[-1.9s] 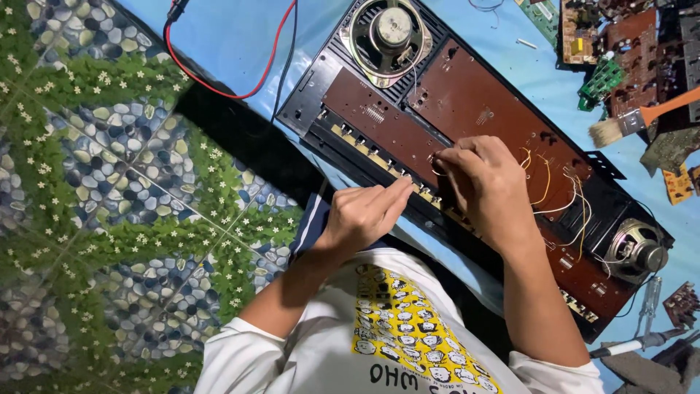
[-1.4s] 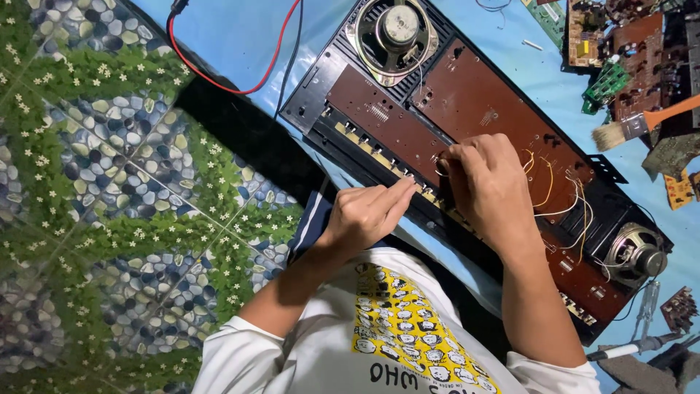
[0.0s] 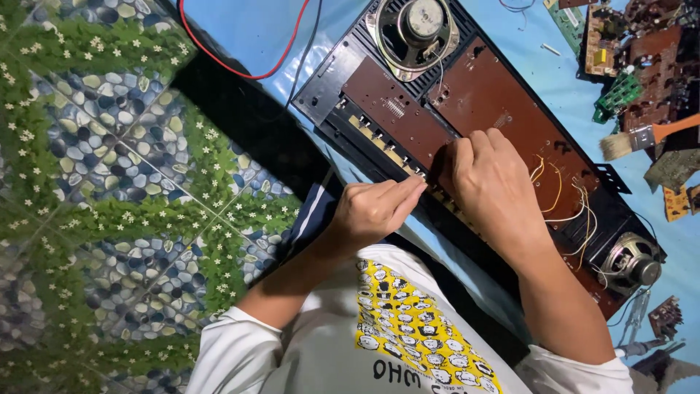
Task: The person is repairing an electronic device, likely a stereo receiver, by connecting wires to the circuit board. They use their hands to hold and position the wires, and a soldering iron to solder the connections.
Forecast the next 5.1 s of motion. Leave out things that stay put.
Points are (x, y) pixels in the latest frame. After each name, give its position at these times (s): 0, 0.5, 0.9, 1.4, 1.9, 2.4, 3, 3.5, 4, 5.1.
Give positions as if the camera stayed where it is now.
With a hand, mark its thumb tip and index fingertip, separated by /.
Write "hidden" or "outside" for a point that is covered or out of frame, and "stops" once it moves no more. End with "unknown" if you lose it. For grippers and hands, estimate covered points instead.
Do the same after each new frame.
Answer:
right hand: (465, 151)/(467, 153) (464, 165)/(473, 155) (459, 170)/(470, 158) (454, 168)/(464, 153) (458, 160)/(461, 153) (458, 157)/(464, 152) (456, 155)/(463, 149) (455, 156)/(463, 149) (454, 159)/(459, 154) (449, 159)/(458, 153)

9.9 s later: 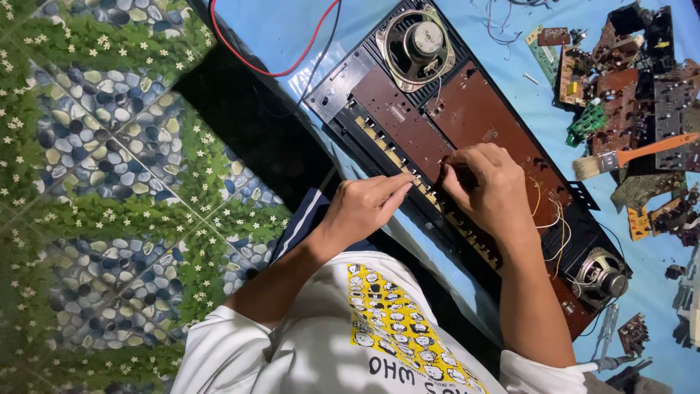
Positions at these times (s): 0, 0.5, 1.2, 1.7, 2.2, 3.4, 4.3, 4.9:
short white jumper wire: hidden hidden hidden (440, 165) (469, 167) (478, 165) (476, 161) (476, 160)
left hand: (405, 183)/(414, 174) (404, 185)/(412, 177) (405, 186)/(414, 179) (411, 187)/(426, 166) (439, 183)/(441, 154) stops
right hand: (450, 167)/(451, 161) (450, 166)/(452, 163) (444, 172)/(447, 162) (452, 172)/(449, 162) (504, 177)/(504, 171) (487, 147)/(484, 134) (481, 138)/(480, 130) (481, 133)/(478, 125)

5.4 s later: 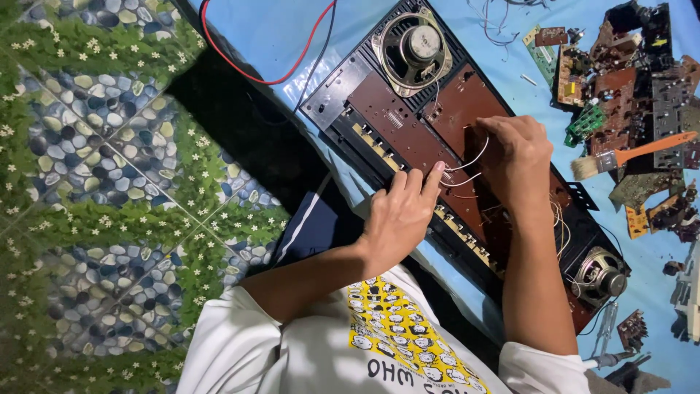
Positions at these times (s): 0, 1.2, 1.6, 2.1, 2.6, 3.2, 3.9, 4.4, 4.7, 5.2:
short white jumper wire: (475, 161) (474, 161) (477, 160) (510, 156) stops
thin white wire piece: hidden hidden hidden hidden outside outside outside (509, 42) (506, 98) (498, 237)
left hand: (437, 186)/(440, 161) (431, 195)/(426, 169) (412, 211)/(420, 196) (362, 218)/(361, 221) (338, 198)/(326, 201) (338, 195)/(324, 198) (332, 195)/(323, 202) (326, 189)/(323, 187) (391, 178)/(399, 124) (445, 216)/(449, 208)
right hand: (488, 143)/(481, 122) (484, 144)/(475, 122) (484, 142)/(474, 120) (517, 144)/(518, 110) (555, 55)/(554, 29) (514, 8)/(517, 2) (513, 10)/(519, 10) outside (557, 96)/(538, 97) (516, 221)/(508, 207)

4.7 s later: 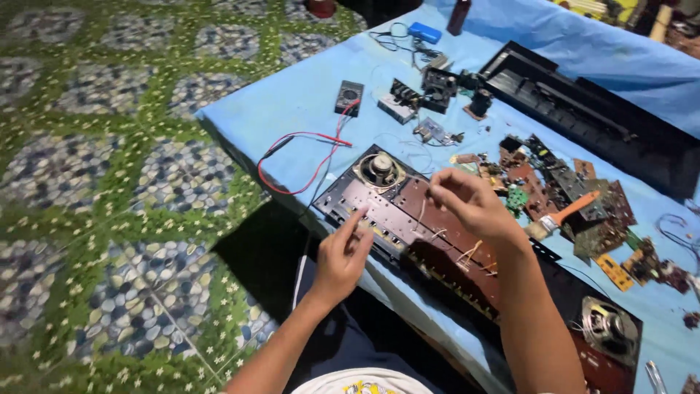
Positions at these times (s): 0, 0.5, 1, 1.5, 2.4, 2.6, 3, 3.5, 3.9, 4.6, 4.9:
thin white wire piece: (420, 201) (421, 233) (421, 247) (400, 245) (401, 244) (407, 233) (420, 208) hidden hidden hidden hidden
left hand: (371, 237)/(368, 209) (399, 239)/(399, 233) (395, 261)/(399, 258) (376, 251)/(379, 245) (389, 250)/(394, 242) (391, 254)/(395, 244) (377, 253)/(378, 242) (386, 244)/(382, 224) (392, 252)/(387, 226) stops
right hand: (433, 188)/(427, 191) (436, 237)/(433, 236) (438, 243)/(441, 244) (431, 250)/(425, 237) (420, 250)/(417, 243) (424, 249)/(420, 243) (435, 211)/(435, 205) (422, 228)/(421, 218) (414, 231)/(420, 219) (411, 230)/(415, 218) (409, 229)/(414, 219)

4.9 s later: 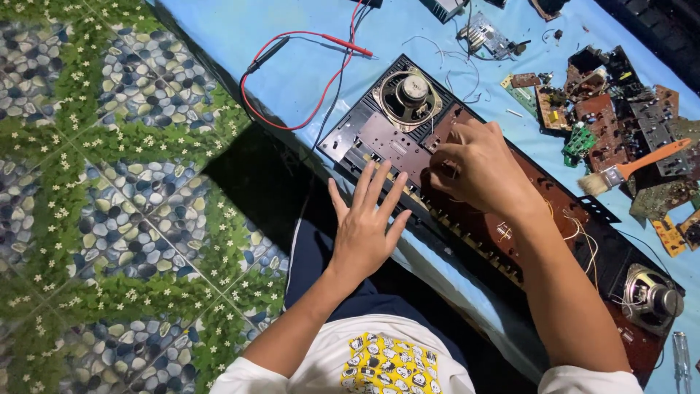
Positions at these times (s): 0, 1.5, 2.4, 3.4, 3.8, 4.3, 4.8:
right hand: (431, 177)/(438, 165) (426, 176)/(437, 169) (424, 176)/(434, 168) (432, 184)/(432, 174) (464, 160)/(456, 156) (457, 138)/(450, 134) (449, 145)/(447, 133)

